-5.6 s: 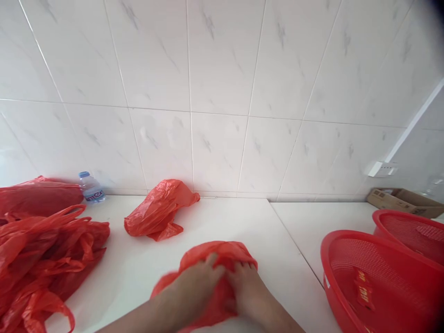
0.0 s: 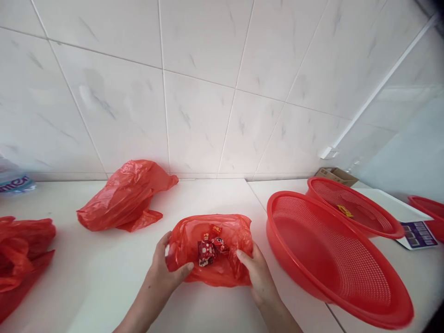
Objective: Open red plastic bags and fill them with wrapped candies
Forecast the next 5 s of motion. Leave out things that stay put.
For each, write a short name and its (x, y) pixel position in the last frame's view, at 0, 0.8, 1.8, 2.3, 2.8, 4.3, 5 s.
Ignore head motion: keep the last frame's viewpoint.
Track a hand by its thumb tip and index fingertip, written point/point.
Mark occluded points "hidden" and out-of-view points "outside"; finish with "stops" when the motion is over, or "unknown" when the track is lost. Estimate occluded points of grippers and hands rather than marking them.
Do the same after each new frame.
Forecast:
red plastic bag: (210, 250) (203, 244) (192, 250) (200, 234) (204, 237) (200, 240) (199, 254)
left hand: (189, 255)/(170, 232) (152, 240)/(158, 211) (166, 229)/(171, 228) (143, 207)/(132, 216) (159, 202)/(149, 202) (192, 221)/(198, 219) (200, 229)/(196, 226)
right hand: (239, 247)/(238, 236) (268, 229)/(268, 234) (234, 221)/(229, 218) (259, 193)/(258, 197) (268, 197)/(267, 200) (222, 205)/(210, 219) (190, 232)/(195, 231)

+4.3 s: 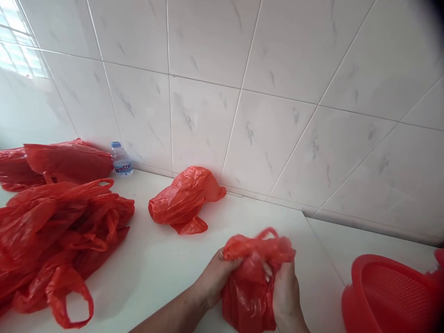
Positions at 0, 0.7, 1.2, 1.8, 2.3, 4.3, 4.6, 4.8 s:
red plastic bag: (251, 285) (246, 302) (243, 298) (240, 293) (245, 299) hidden hidden hidden
red plastic bag stuffed with bags: (186, 199) (186, 199) (186, 199) (186, 199) (186, 199) (186, 199) (190, 194) (215, 203)
left hand: (246, 254)/(250, 252) (248, 264)/(243, 257) (238, 245)/(249, 264) (239, 253)/(240, 257) (239, 270)/(244, 270) (153, 224)/(157, 206) (181, 211)/(181, 193) (190, 213)/(194, 207)
right hand: (286, 247)/(265, 259) (238, 265)/(243, 266) (247, 255)/(247, 274) (241, 262)/(243, 252) (248, 264)/(242, 254) unknown

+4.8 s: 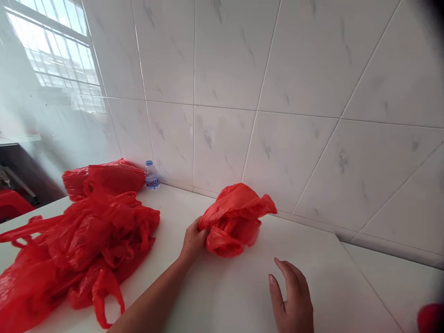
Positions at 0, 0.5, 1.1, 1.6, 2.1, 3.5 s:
red plastic bag stuffed with bags: (234, 218) (254, 253) (211, 205) (207, 210) stops
red plastic bag: hidden hidden (294, 261) (273, 270) (269, 261) (269, 246)
left hand: (210, 227)/(214, 222) (226, 241)/(227, 245) (219, 229)/(211, 212) (261, 290)/(274, 266) (261, 276)/(265, 259) (230, 241)/(234, 229)

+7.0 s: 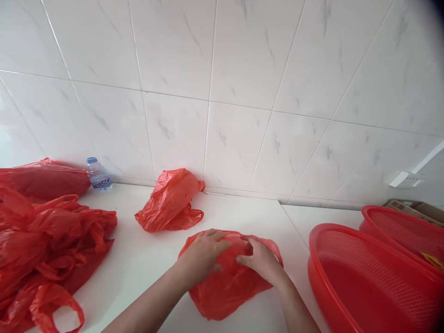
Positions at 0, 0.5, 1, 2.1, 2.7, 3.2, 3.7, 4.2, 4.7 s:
red plastic bag stuffed with bags: (170, 201) (170, 201) (170, 201) (170, 201) (170, 201) (171, 200) (176, 204) (182, 207) (184, 212)
red plastic bag: (228, 276) (233, 262) (235, 268) (233, 253) (236, 230) (257, 207) stops
left hand: (216, 265)/(232, 253) (204, 248)/(206, 232) (200, 252)/(197, 233) (200, 243)/(198, 235) (169, 229)/(162, 213) (158, 221)/(152, 209) (150, 220)/(153, 216) (154, 218)/(158, 213) (156, 218)/(159, 210)
right hand: (240, 255)/(241, 237) (252, 240)/(250, 249) (258, 241)/(257, 252) (272, 238)/(260, 235) (222, 264)/(222, 245) unknown

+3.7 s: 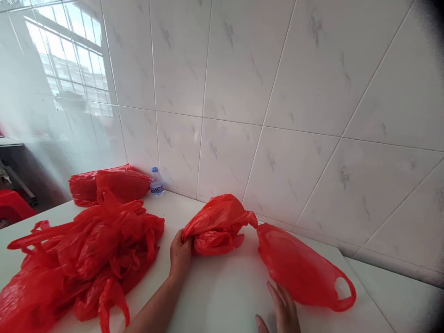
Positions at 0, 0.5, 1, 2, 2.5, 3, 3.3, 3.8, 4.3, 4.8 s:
red plastic bag stuffed with bags: (218, 225) (224, 230) (225, 236) (233, 241) (234, 237) (233, 233) (230, 232) (230, 232) (223, 221) (223, 221)
red plastic bag: hidden hidden hidden hidden hidden hidden hidden (253, 239) (258, 247) (263, 255)
left hand: (193, 235)/(196, 231) (198, 235)/(200, 229) (200, 236)/(202, 226) (208, 241)/(209, 235) (234, 271)/(230, 240) (224, 260)/(229, 236) (218, 257)/(226, 233) (218, 257)/(229, 238) (220, 243)/(222, 226) (229, 255)/(236, 244)
right hand: (265, 307)/(267, 283) (240, 274)/(246, 254) (241, 277)/(250, 254) (231, 303)/(226, 263) (232, 302)/(226, 268) (247, 250)/(247, 236) (244, 243)/(245, 235) (263, 243)/(256, 240) unknown

